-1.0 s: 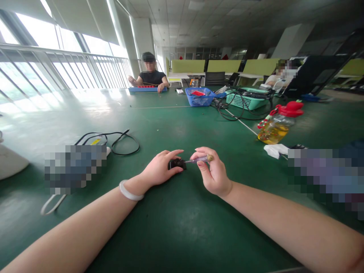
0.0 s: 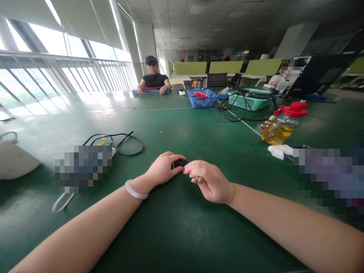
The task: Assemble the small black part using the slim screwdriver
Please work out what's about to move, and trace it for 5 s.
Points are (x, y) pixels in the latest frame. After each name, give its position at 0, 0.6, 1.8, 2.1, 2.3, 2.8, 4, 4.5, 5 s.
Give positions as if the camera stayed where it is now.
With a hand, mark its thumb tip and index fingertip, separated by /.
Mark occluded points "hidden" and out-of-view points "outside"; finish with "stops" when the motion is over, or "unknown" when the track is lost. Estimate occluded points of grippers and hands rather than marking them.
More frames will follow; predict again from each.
slim screwdriver: (195, 179) (189, 198) (189, 199) (189, 199) (193, 187) (198, 170) (199, 159) (199, 161) (196, 167)
right hand: (194, 179)/(189, 181) (186, 195)/(183, 198) (185, 194)/(179, 195) (185, 196)/(182, 198) (191, 184)/(185, 190) (193, 172)/(190, 174) (195, 161)/(194, 160) (195, 164)/(192, 164) (193, 170)/(190, 170)

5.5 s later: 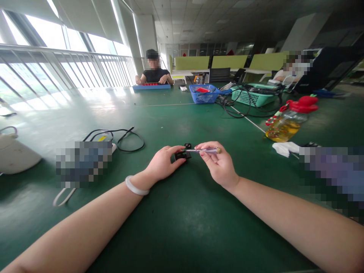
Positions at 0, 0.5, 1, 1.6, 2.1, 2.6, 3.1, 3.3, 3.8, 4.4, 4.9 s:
black plastic frame: (181, 155) (171, 152) (173, 152) (167, 153) (161, 154) (170, 153) (183, 154) (184, 158) (180, 159) stops
left hand: (184, 159)/(184, 148) (173, 152)/(175, 147) (177, 153)/(179, 150) (180, 157)/(190, 156) (178, 158)/(193, 155) (170, 156)/(172, 140) (181, 157)/(188, 142) (185, 162)/(191, 146) (183, 164)/(185, 146) (185, 165)/(187, 156) (185, 167)/(188, 157)
right hand: (201, 153)/(200, 151) (198, 151)/(198, 151) (198, 152)/(197, 152) (197, 152)/(196, 152) (198, 152)/(196, 152) (198, 152)/(197, 152) (198, 152)/(197, 152) (199, 152)/(197, 151) (202, 152)/(206, 141) (205, 148)/(211, 135) (205, 146)/(211, 133)

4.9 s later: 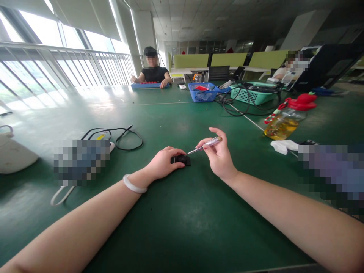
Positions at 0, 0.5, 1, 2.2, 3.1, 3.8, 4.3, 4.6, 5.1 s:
slim screwdriver: (205, 146) (205, 144) (204, 144) (204, 144) (204, 143) (202, 144) (195, 149) (204, 144) (205, 144)
right hand: (204, 144)/(210, 131) (204, 140)/(209, 131) (205, 138)/(209, 131) (205, 140)/(210, 131) (204, 138)/(214, 125) (204, 139)/(209, 130) (202, 141)/(203, 137) (212, 137)/(215, 128) (213, 138)/(216, 126)

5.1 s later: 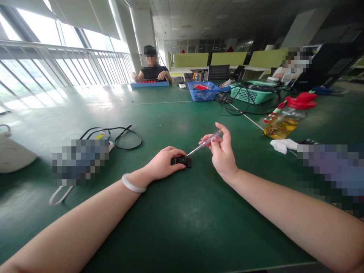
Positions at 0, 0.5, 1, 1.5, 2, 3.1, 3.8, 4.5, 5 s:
black plastic frame: (181, 160) (181, 160) (182, 165) stops
black plastic housing block: (184, 162) (185, 162) (186, 167) (186, 169) (187, 170) (187, 171) (187, 171) (188, 171) (187, 168)
left hand: (186, 166)/(187, 157) (186, 166)/(188, 157) (187, 172)/(190, 161) stops
right hand: (213, 137)/(216, 125) (212, 139)/(214, 127) (208, 143)/(211, 127) (204, 138)/(209, 123) (204, 138)/(209, 127) (201, 140)/(206, 128) (202, 139)/(207, 127) (202, 139)/(209, 129) (201, 141)/(208, 134)

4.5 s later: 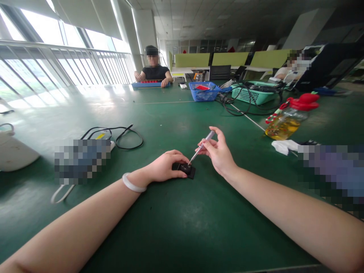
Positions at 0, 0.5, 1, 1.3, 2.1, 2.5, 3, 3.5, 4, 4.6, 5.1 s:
slim screwdriver: (201, 147) (201, 147) (198, 151) (203, 149) (199, 156) (194, 159) (205, 151) stops
black plastic frame: (184, 168) (183, 166) (181, 161) (178, 157) (179, 157) (179, 157) (181, 151) (173, 152) hidden hidden hidden
black plastic housing block: (188, 171) (187, 168) (184, 163) (183, 158) stops
left hand: (187, 177)/(191, 165) (187, 175)/(190, 163) (182, 166)/(190, 157) (182, 161)/(186, 151) (182, 163)/(186, 151) (182, 164)/(186, 152) (182, 156)/(184, 146) (176, 155)/(180, 148) (187, 162)/(191, 155) (184, 152)/(185, 149) (184, 155)/(188, 153)
right hand: (202, 140)/(209, 130) (201, 141)/(208, 134) (199, 143)/(206, 134) (202, 146)/(210, 133) (196, 160)/(194, 153) (196, 162)/(195, 160) (205, 155)/(209, 145) (204, 149)/(204, 136) stops

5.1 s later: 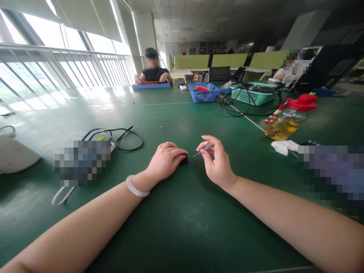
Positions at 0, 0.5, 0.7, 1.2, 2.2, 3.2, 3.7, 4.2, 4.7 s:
slim screwdriver: (203, 150) (203, 150) (203, 150) (205, 150) (198, 163) (195, 175) (194, 180) (199, 162) (204, 163)
black plastic frame: hidden (173, 150) (180, 148) (182, 156) (183, 157) (180, 157) stops
left hand: (185, 156)/(188, 154) (174, 153)/(175, 143) (180, 153)/(181, 140) (185, 162)/(187, 145) (187, 163)/(190, 153) (183, 162)/(186, 154) (183, 161)/(184, 153) stops
right hand: (203, 151)/(202, 137) (203, 151)/(202, 138) (203, 151)/(202, 138) (204, 153)/(204, 140) (200, 168)/(197, 164) (195, 177)/(187, 185) (191, 177)/(186, 183) (194, 164)/(190, 165) (196, 161)/(198, 171)

